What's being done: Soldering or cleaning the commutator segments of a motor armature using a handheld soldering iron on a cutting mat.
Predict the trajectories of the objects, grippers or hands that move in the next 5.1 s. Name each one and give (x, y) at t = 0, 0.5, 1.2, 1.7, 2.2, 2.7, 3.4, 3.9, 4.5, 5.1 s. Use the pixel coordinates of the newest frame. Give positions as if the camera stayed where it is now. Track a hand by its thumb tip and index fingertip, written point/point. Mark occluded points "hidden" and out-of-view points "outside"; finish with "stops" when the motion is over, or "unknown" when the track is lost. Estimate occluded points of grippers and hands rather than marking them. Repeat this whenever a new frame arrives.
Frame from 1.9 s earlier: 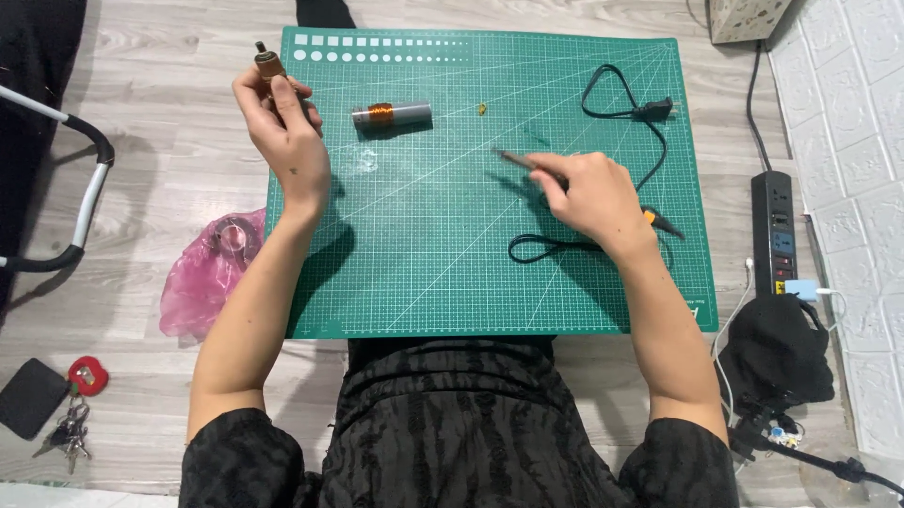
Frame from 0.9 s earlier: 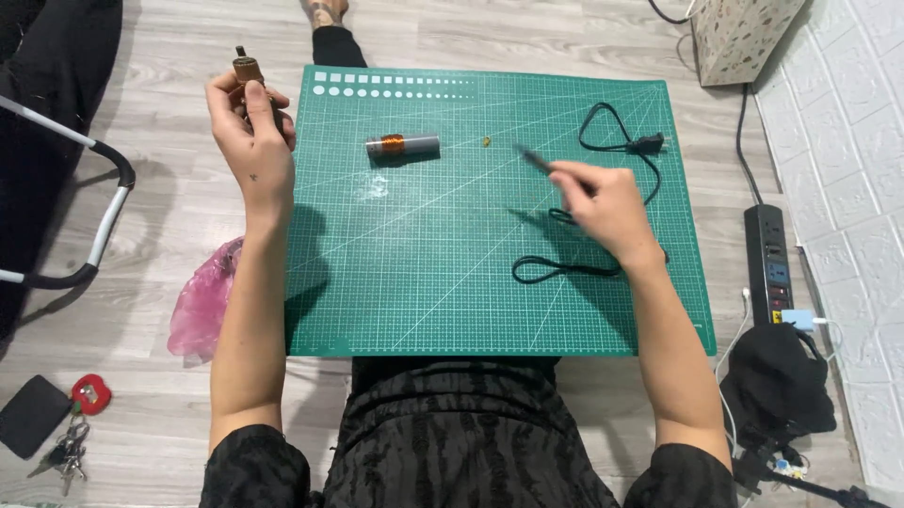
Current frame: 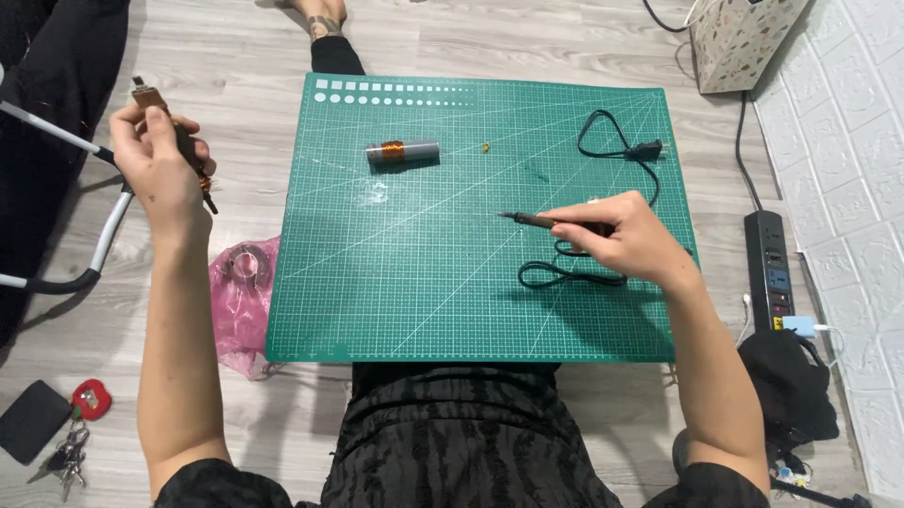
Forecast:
copper-wound motor armature: (177, 144) (131, 136) (214, 144) (162, 95) (165, 120) (141, 105) (108, 121) (110, 128) (394, 187) (458, 216)
black and orange soldering iron: (586, 227) (571, 249) (604, 246) (606, 222) (618, 249) (618, 214) (614, 199) (613, 255) (679, 141) (611, 179)
left hand: (151, 105)/(155, 101) (101, 102)/(103, 91) (195, 113)/(200, 109) (128, 60)/(134, 49) (135, 85)/(140, 80) (105, 68)/(109, 60) (72, 81)/(109, 85) (70, 92)/(109, 98) (410, 172)/(419, 159) (481, 224)/(480, 210)
right hand: (558, 236)/(541, 216) (532, 246)/(519, 227) (583, 238)/(569, 218) (577, 228)/(562, 209) (596, 233)/(575, 218) (604, 206)/(591, 188) (595, 194)/(589, 172) (566, 257)/(555, 240) (668, 122)/(672, 104) (587, 157)/(590, 144)

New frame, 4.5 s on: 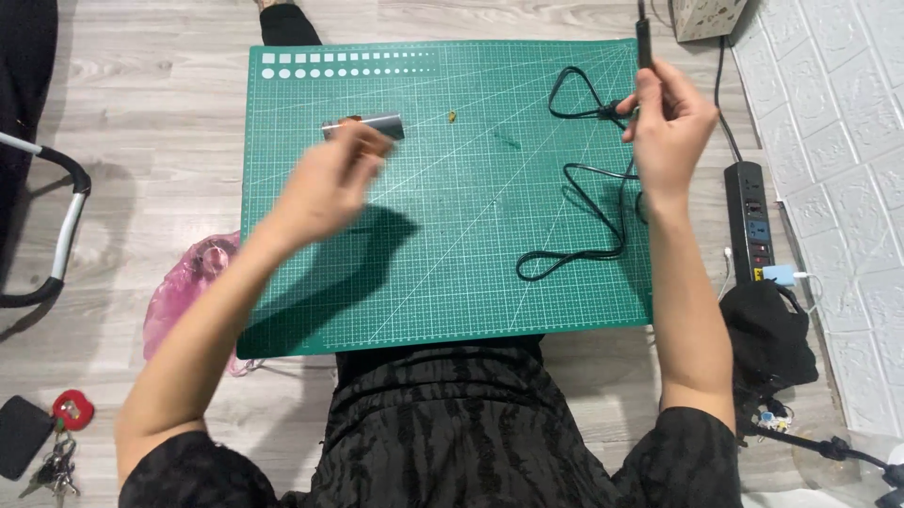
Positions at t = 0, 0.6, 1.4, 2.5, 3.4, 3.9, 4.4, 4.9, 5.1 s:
copper-wound motor armature: (346, 169) (424, 195) (425, 202) stops
black and orange soldering iron: (646, 96) (578, 142) (552, 160) (524, 186) (539, 181) (543, 167) (543, 166) (543, 165) (538, 175)
left hand: (366, 151)/(373, 136) (450, 201)/(447, 186) (455, 192)/(447, 173) (449, 177)/(444, 179) (425, 156)/(420, 168) (418, 154)/(412, 163) (422, 142)/(396, 149) (412, 130)/(385, 140) (402, 124)/(375, 135)
right hand: (634, 76)/(637, 56) (552, 120)/(555, 106) (524, 148)/(522, 136) (497, 177)/(481, 174) (504, 182)/(491, 175) (516, 157)/(510, 144) unknown

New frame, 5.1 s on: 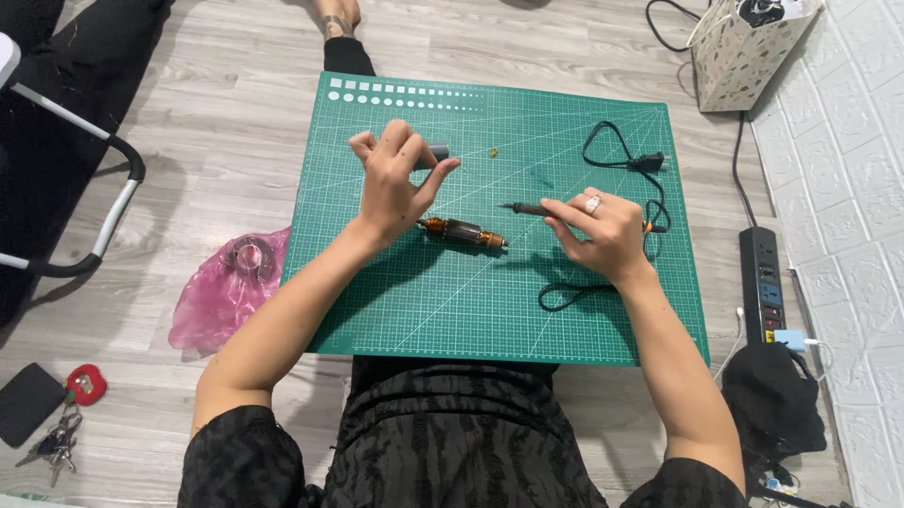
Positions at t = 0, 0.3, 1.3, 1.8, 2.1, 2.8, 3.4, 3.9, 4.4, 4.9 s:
black and orange soldering iron: (576, 217) (574, 216) (579, 213) (596, 211) (594, 218) (597, 209) (601, 206) (606, 204) (607, 212) (622, 202)
left hand: (460, 157)/(434, 164) (458, 152)/(430, 161) (435, 126)/(406, 141) (442, 130)/(416, 142) (445, 132)/(417, 146) (440, 131)/(413, 146) (439, 132)/(414, 147) (428, 126)/(405, 140) (419, 117)/(394, 130) (421, 127)/(402, 140)
right hand: (544, 214)/(538, 204) (542, 207)/(538, 200) (554, 207)/(545, 194) (566, 201)/(561, 197) (563, 205)/(560, 200) (567, 195)/(563, 187) (571, 193)/(566, 184) (582, 190)/(580, 177) (575, 201)/(571, 197) (593, 186)/(598, 176)

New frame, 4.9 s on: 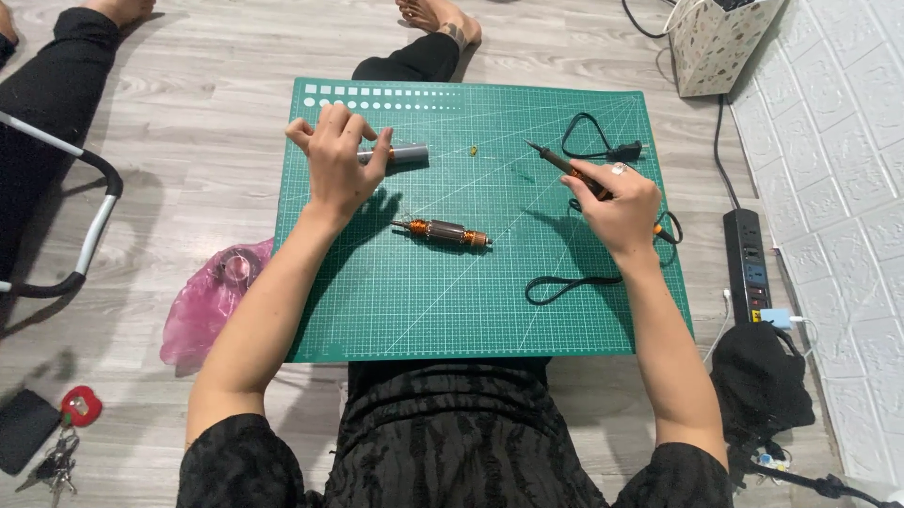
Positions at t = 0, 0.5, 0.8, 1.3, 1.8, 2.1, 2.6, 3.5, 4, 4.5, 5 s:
black and orange soldering iron: (596, 189) (604, 190) (654, 174) (659, 167) (664, 168) (653, 169) (661, 168) (634, 168) (618, 185) (588, 200) (571, 212)
gray tube wrapped with copper wire: (393, 155) (393, 155) (393, 155) (403, 183) (391, 182) (389, 177) (381, 198) (385, 155) (368, 142) (375, 144) hidden
left hand: (392, 124)/(373, 138) (392, 153)/(392, 156) (365, 124)/(378, 120) (400, 158)/(377, 107) (403, 189)/(392, 151) (401, 193)/(404, 160) (386, 209)/(406, 164) (390, 169)/(385, 146) (366, 145)/(369, 141) (389, 178)/(388, 149) (397, 204)/(400, 124)
right hand: (566, 175)/(570, 165) (577, 180)/(581, 171) (630, 159)/(639, 143) (645, 153)/(656, 137) (648, 154)/(658, 136) (639, 156)/(648, 136) (646, 152)/(656, 137) (619, 155)/(624, 139) (596, 177)/(598, 161) (564, 196)/(565, 184) (530, 204)/(519, 198)

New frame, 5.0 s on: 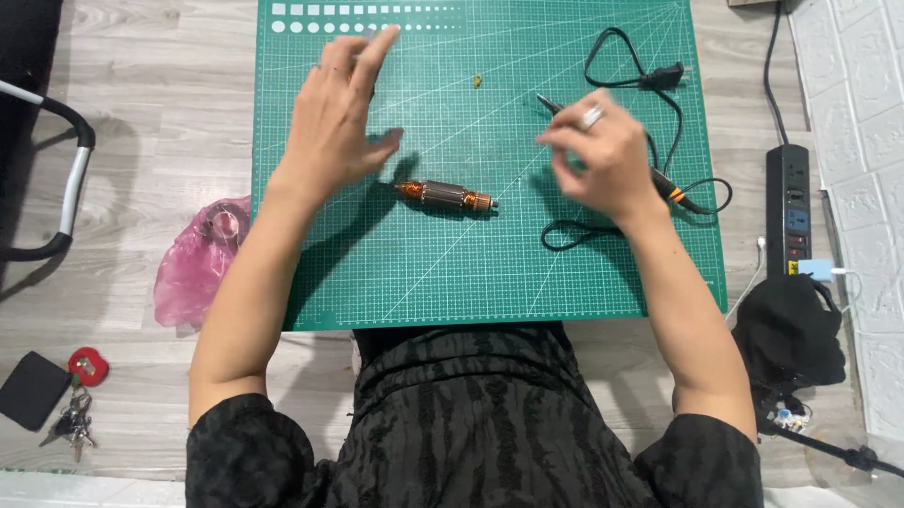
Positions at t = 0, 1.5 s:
copper-wound motor armature: (444, 196) (438, 242)
left hand: (400, 139)/(398, 35) (368, 106)/(385, 87)
right hand: (559, 137)/(546, 129) (472, 254)/(443, 245)

